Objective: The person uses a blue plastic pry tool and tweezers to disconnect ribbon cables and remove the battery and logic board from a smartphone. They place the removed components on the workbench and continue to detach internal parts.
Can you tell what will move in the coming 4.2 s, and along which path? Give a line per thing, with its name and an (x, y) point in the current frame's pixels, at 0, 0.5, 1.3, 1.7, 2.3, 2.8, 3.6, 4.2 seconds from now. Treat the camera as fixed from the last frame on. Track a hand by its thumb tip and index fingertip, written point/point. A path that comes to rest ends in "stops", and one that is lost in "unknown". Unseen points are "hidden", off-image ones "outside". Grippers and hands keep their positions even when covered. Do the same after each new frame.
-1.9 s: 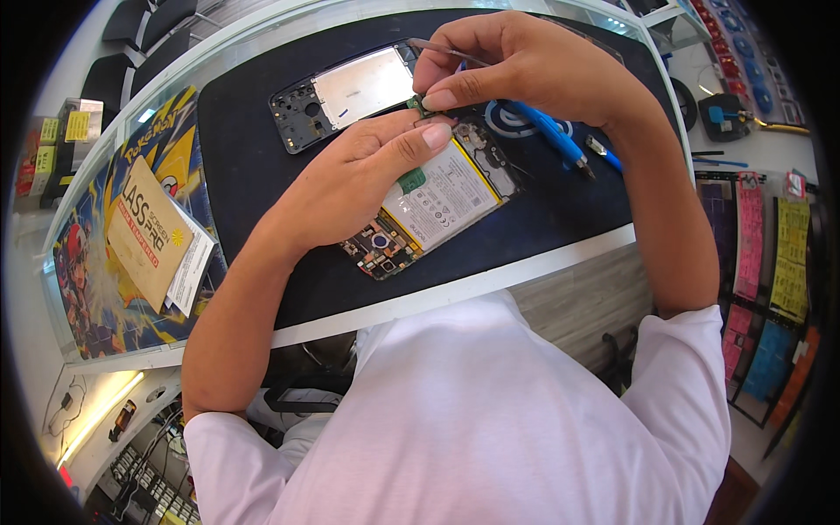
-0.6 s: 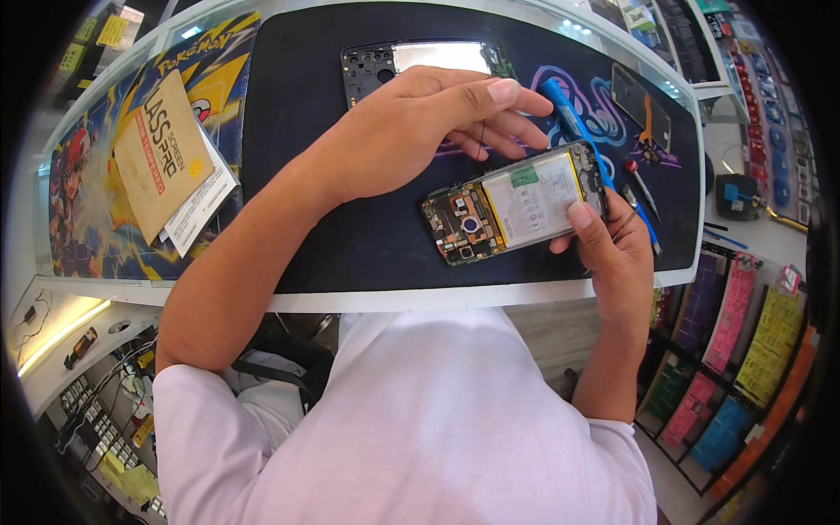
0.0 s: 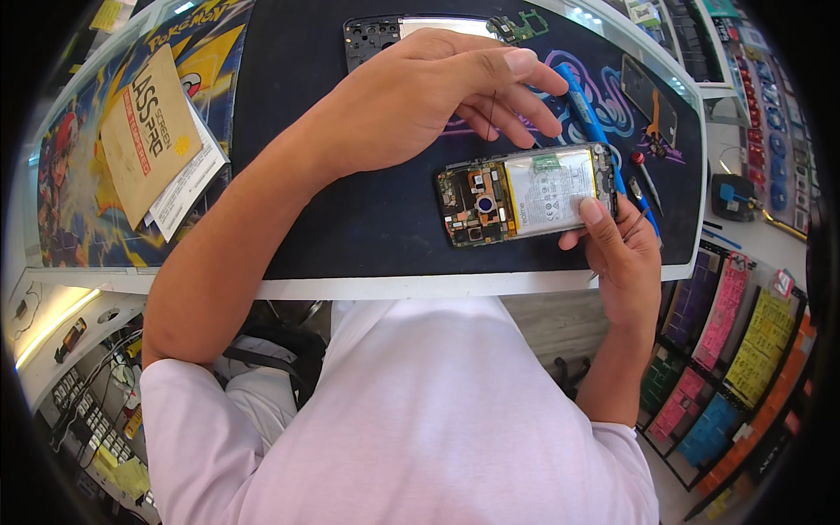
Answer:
opened smartphone body: (525, 196) (510, 211) (500, 215) (500, 215) (503, 214) (494, 206) stops
silver battery with yellow edges: (550, 190) (536, 208) (518, 219) (518, 219) (542, 216) (533, 213) stops
small green circuit board with wire: (522, 26) (519, 49) (538, 74) (526, 85) (509, 93) (486, 97) (459, 82) hidden
left hand: (529, 49)/(552, 89) (533, 68)/(546, 104) (551, 108)/(555, 127) (539, 169)/(542, 130) (511, 163)/(499, 154) (489, 155)/(467, 152) (477, 120)/(462, 124) (366, 83)/(367, 85)
right hand: (587, 196)/(570, 193) (559, 217)/(560, 241) (514, 184)/(521, 158) (505, 176)/(508, 162) (507, 242)/(532, 168) (501, 244)/(520, 170) (502, 244)/(522, 162) (499, 248)/(517, 160)

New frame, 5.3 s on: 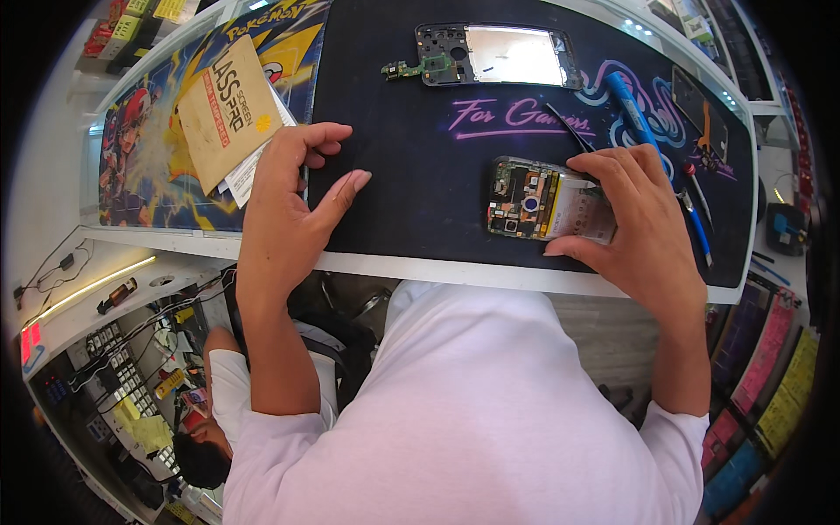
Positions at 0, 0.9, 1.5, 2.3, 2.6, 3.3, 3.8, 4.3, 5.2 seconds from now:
opened smartphone body: (562, 203) (562, 188) (476, 113) (506, 135) (534, 160) (534, 159) (531, 158) (539, 152) (515, 165)
silver battery with yellow edges: (580, 209) (593, 212) (515, 152) (555, 149) (577, 166) (576, 148) (567, 149) (575, 150) (551, 138)
left hand: (365, 179)/(343, 134) (530, 141)/(517, 138) (470, 76)/(479, 33) (474, 135)/(451, 85) (525, 179)/(520, 118) (513, 169)/(514, 151) (514, 166)/(502, 152) (526, 172)/(505, 136) (516, 75)/(552, 115)
right hand: (564, 246)/(577, 162) (609, 230)/(614, 182) (587, 162)/(580, 139) (606, 163)/(578, 147) (629, 146)/(597, 141) (544, 165)/(531, 176) (549, 163)/(531, 178) (549, 169)/(549, 188) (528, 158)/(537, 175)

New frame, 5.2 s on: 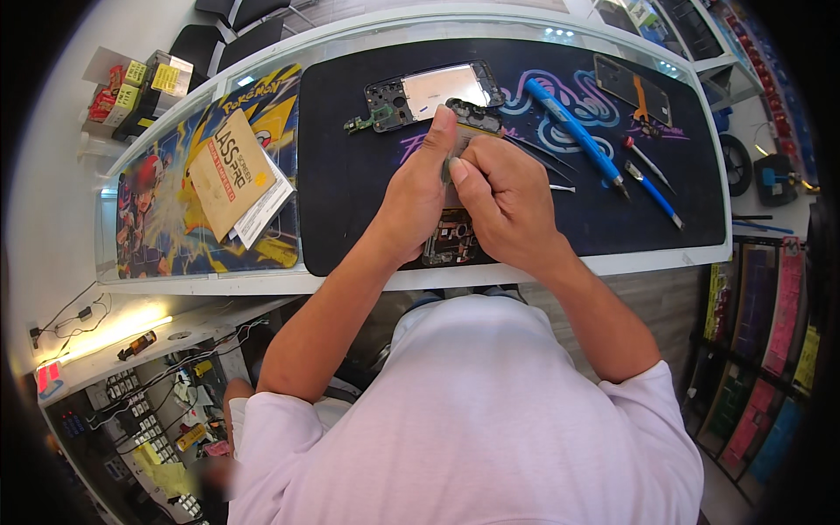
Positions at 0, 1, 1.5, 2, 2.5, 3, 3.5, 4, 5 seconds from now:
opened smartphone body: (459, 181) (461, 172) (464, 173) (463, 160) (456, 146) (453, 149) (453, 148) (447, 167) (464, 163)
silver battery with yellow edges: (466, 147) (464, 145) (466, 146) (474, 143) (468, 130) (466, 133) (457, 133) (448, 132) (469, 124)
left hand: (436, 108)/(484, 133) (421, 100)/(486, 113) (453, 122)/(470, 122) (462, 185)/(451, 146) (442, 160)/(430, 151) (441, 171)/(427, 152) (429, 139)/(454, 144) (396, 88)/(468, 102) (421, 80)/(494, 108)
right hand: (456, 169)/(470, 182) (457, 163)/(468, 173) (472, 152)/(473, 185) (484, 143)/(474, 175) (457, 152)/(461, 171) (454, 166)/(456, 176) (450, 167)/(458, 175) (439, 174)/(464, 177) (446, 147)/(469, 171)

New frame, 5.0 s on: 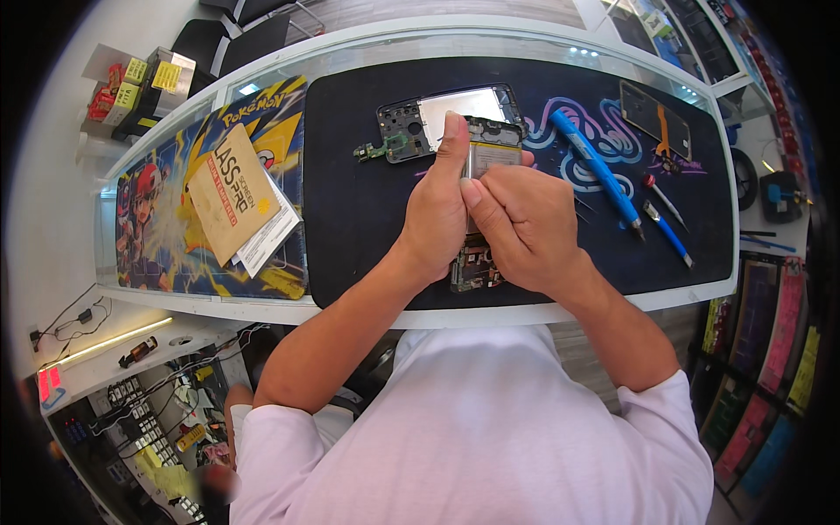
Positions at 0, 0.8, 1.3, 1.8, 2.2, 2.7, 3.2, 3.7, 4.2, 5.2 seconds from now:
opened smartphone body: (483, 203) (444, 184) (417, 262) (403, 268) (324, 243) (330, 204) (462, 243) (401, 196) (372, 212) (308, 174)
silver battery with yellow edges: (491, 163) (566, 159) (511, 205) (509, 174) (455, 229) hidden hidden hidden hidden (445, 270)
left hand: (442, 110)/(516, 140) (350, 101)/(480, 111) (326, 179)/(460, 175) (290, 191)/(437, 172) (217, 226)/(319, 157) (201, 278)/(268, 129) (363, 174)/(506, 187) (310, 208)/(461, 146) (267, 242)/(400, 116) (194, 200)/(300, 78)
right hand: (466, 190)/(489, 214) (623, 130)/(609, 148) (538, 197)/(562, 221) (516, 179)/(524, 134) (452, 238)/(465, 200) (456, 225)/(423, 222) (500, 144)/(496, 142) (409, 253)/(430, 237) (387, 270)/(410, 264) (542, 157)/(555, 163)

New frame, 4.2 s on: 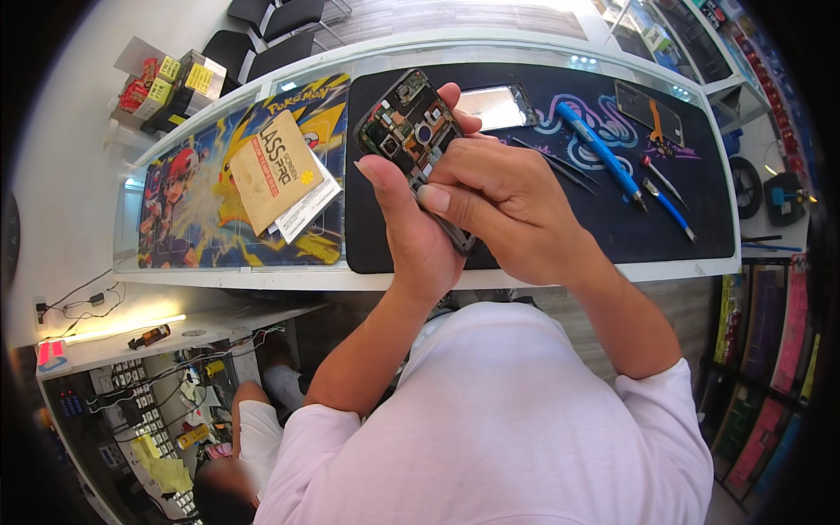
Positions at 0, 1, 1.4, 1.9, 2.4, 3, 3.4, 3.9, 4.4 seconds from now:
opened smartphone body: (420, 155) (367, 128) (390, 138) (401, 132) (418, 123) (436, 130) (434, 127) (432, 135) (427, 125)
clear plastic adhesive strip: hidden (562, 114) (525, 140) (494, 116) (473, 140) (490, 95) (480, 108) (458, 140) (480, 151)
left hand: (335, 164)/(440, 91) (264, 138)/(364, 58) (281, 129)/(397, 64) (309, 135)/(393, 62) (337, 139)/(414, 65) (337, 106)/(448, 63) (354, 107)/(444, 62) (354, 98)/(453, 65) (341, 78)/(455, 60)
right hand: (432, 199)/(449, 200) (549, 118)/(559, 125) (484, 176)/(496, 143) (453, 136)/(462, 97) (460, 134)/(463, 117) (468, 131)/(486, 99) (475, 114)/(485, 96) (474, 151)/(492, 145) (483, 174)/(503, 163)

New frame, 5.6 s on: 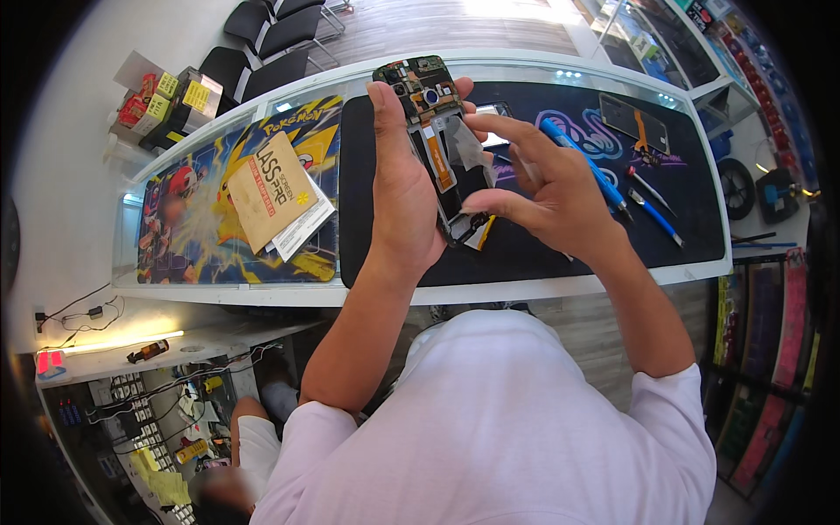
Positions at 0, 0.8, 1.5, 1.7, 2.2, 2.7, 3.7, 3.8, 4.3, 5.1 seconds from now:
opened smartphone body: (436, 148) (409, 151) (409, 130) (435, 113) (455, 94) (457, 103) (441, 107) (441, 104) (438, 93) (434, 92)
left hand: (358, 90)/(462, 87) (325, 117)/(425, 89) (335, 98)/(425, 74) (360, 66)/(459, 62) (397, 52)/(480, 53) (406, 70)/(481, 70) (391, 78)/(463, 69) (388, 77)/(461, 71) (387, 67)/(459, 59) (379, 51)/(458, 51)
right hand: (475, 186)/(473, 150) (436, 146)/(436, 131) (447, 140)/(449, 123) (468, 124)/(468, 114) (479, 121)/(484, 100) (474, 126)/(475, 118) (472, 138)/(474, 126) (478, 137)/(480, 124) (464, 137)/(470, 104) (473, 128)/(474, 106)

